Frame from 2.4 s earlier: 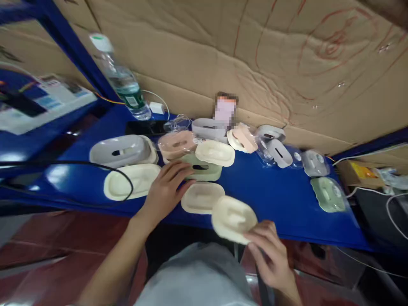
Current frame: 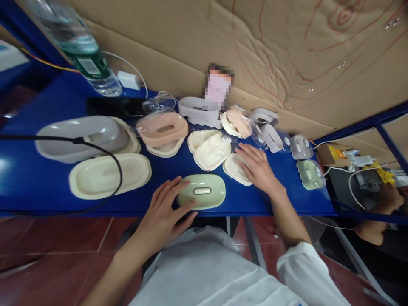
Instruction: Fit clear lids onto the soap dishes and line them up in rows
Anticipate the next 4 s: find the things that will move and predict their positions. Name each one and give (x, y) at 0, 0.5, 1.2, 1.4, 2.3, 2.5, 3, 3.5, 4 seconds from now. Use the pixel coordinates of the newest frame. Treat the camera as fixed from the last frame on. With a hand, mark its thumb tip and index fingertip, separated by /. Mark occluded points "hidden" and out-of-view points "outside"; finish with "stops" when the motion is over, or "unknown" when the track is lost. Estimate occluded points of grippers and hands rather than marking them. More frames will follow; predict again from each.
green soap dish: (201, 191) (206, 186) (203, 180) (203, 181) (202, 179) (203, 180) (201, 183) (202, 184) (265, 163)
clear lid with sticker: (217, 146) (210, 150) (201, 172) (202, 172) (202, 174) (203, 173) (204, 177) (204, 179) (268, 159)
left hand: (191, 209)/(194, 205) (196, 202)/(200, 197) (195, 195)/(185, 166) (195, 196)/(189, 168) (195, 194)/(188, 165) (193, 194)/(186, 165) (191, 196)/(186, 167) (193, 198)/(189, 171) (187, 194)/(185, 170)
right hand: (240, 165)/(233, 150) (222, 168)/(221, 145) (220, 193)/(212, 177) (219, 194)/(212, 180) (214, 194)/(206, 174) (216, 197)/(213, 170) (216, 203)/(210, 177) (215, 200)/(206, 176) (264, 182)/(279, 158)

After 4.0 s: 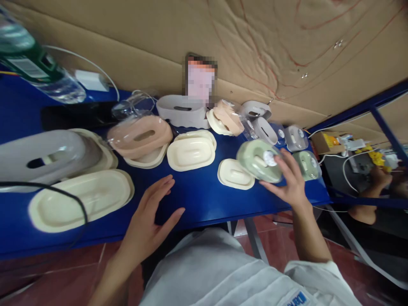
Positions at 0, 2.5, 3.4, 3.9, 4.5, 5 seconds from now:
green soap dish: (260, 162) (280, 165) (283, 164) (279, 136) stops
gray soap dish: (265, 131) (265, 131) (265, 131) (265, 131) (262, 134) (205, 189)
clear lid with sticker: (263, 159) (282, 163) (284, 163) (281, 134) stops
clear lid with sticker: hidden (274, 129) (145, 216) (159, 211) (168, 209) (165, 218)
left hand: (178, 207)/(172, 181) (184, 206)/(188, 194) (151, 205)/(142, 187) (163, 201)/(154, 181) (171, 199)/(163, 179) (166, 203)/(149, 184)
right hand: (261, 182)/(275, 157) (264, 131)/(274, 118) (291, 173)/(290, 166) (275, 145)/(277, 140) (254, 147)/(255, 137) (217, 200)/(203, 191)

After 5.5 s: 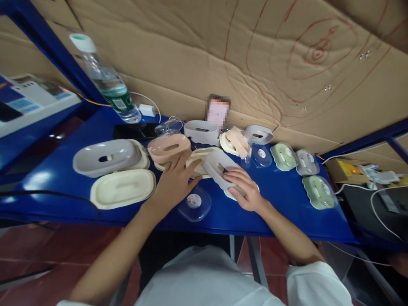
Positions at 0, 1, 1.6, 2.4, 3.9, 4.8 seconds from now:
gray soap dish: (223, 170) (217, 185) (226, 186) (226, 177) (159, 204) (203, 191)
cream oval base tray: (201, 164) (214, 204) (214, 192) (213, 176) (161, 202) (203, 190)
clear lid with sticker: (194, 204) (194, 204) (194, 204) (194, 204) (196, 201) (203, 190)
left hand: (200, 175)/(201, 161) (196, 181)/(205, 167) (202, 191)/(211, 176) (215, 186)/(210, 173) (141, 201)/(122, 192) (181, 183)/(189, 178)
right hand: (231, 189)/(223, 178) (234, 215)/(223, 200) (215, 222)/(220, 189) (220, 206)/(225, 178) (209, 219)/(199, 213) (220, 214)/(212, 200)

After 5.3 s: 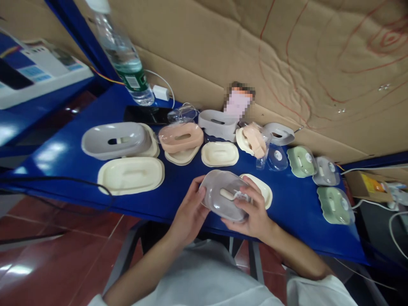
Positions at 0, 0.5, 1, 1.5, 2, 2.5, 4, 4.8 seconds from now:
gray soap dish: (226, 196) (308, 198) (308, 190) stops
pink soap dish: (254, 140) (254, 140) (254, 140) (254, 140) (254, 140) (255, 146) (218, 177) (218, 191)
cream oval base tray: (259, 190) (259, 190) (259, 190) (230, 193) (227, 192) (227, 190) (216, 193) hidden
clear lid with sticker: (228, 195) (311, 196) (310, 189) (312, 191) stops
clear lid with sticker: (261, 156) (261, 156) (261, 156) (261, 156) (264, 160) (267, 159) (271, 179) (271, 179)
left hand: (205, 185)/(210, 180) (191, 198)/(192, 187) (197, 200)/(201, 190) (212, 210)/(220, 198) (210, 202)/(217, 186) (212, 203)/(218, 190) (201, 195)/(199, 167) (200, 198)/(208, 182)
right hand: (223, 217)/(231, 204) (301, 202)/(318, 197) (286, 193)/(296, 182) (249, 177)/(252, 172) (259, 169)/(267, 157) (257, 166)/(267, 157) (240, 195)/(229, 191) (224, 217)/(223, 207)

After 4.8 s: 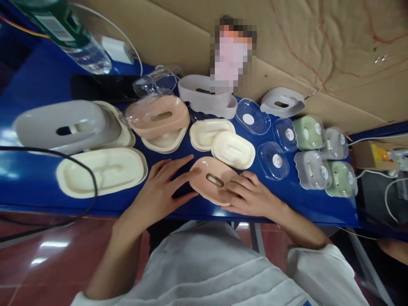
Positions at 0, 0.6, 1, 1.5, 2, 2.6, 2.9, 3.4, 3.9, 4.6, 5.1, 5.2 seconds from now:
pink soap dish: (214, 180) (208, 180) (211, 184) (218, 187) (216, 188) (305, 218) (319, 212) (312, 208) (293, 173) (293, 167) (292, 149) (294, 144)
clear lid with sticker: (273, 161) (273, 160) (272, 156) (220, 185) (218, 186) (307, 217) (321, 211) (314, 208) (295, 173) (296, 167) (296, 149) (297, 144)
left hand: (194, 189)/(201, 171) (195, 191)/(195, 180) (199, 199)/(199, 172) (211, 202)/(207, 167) (210, 203)/(208, 171) (207, 204)/(213, 182) (205, 201)/(212, 183) (205, 200)/(212, 183) (204, 199)/(213, 184) stops
right hand: (223, 206)/(221, 196) (260, 175)/(267, 146) (265, 171)/(271, 145) (227, 205)/(214, 193) (222, 203)/(208, 190) (294, 229)/(314, 221) (312, 218)/(329, 211) (305, 216)/(325, 208) (284, 180)/(300, 168) (286, 175)/(301, 164) (286, 156)/(301, 142) (294, 152)/(305, 139)

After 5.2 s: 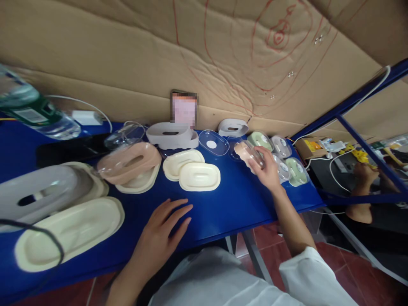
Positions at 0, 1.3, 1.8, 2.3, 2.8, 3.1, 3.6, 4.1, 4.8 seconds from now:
pink soap dish: (249, 155) (241, 143) stops
gray soap dish: (233, 128) (203, 232) (170, 224) (180, 220) (168, 215) (198, 200) (187, 212) (173, 209) (206, 205)
cream oval base tray: (200, 177) (200, 177) (196, 179) (209, 183) (212, 190) (191, 222) (186, 211) (172, 209) hidden
clear lid with sticker: (251, 154) (242, 141) stops
clear lid with sticker: (214, 143) (214, 143) (214, 143) (214, 143) (214, 143) (214, 143) (214, 143) (210, 148) (201, 197)
left hand: (186, 222)/(193, 208) (187, 221)/(197, 217) (159, 221)/(161, 220) (155, 235)/(166, 223) (157, 242)/(158, 224) (183, 222)/(189, 206) (175, 241)/(184, 224) (163, 233)/(164, 220) (199, 222)/(203, 200)
right hand: (249, 161)/(254, 149) (238, 148)/(241, 139) (202, 199)/(197, 184) (215, 201)/(207, 193) (216, 208)/(207, 204) (219, 216)/(217, 194) (207, 217)/(195, 209) (208, 170)/(203, 163) (229, 187)/(222, 181)

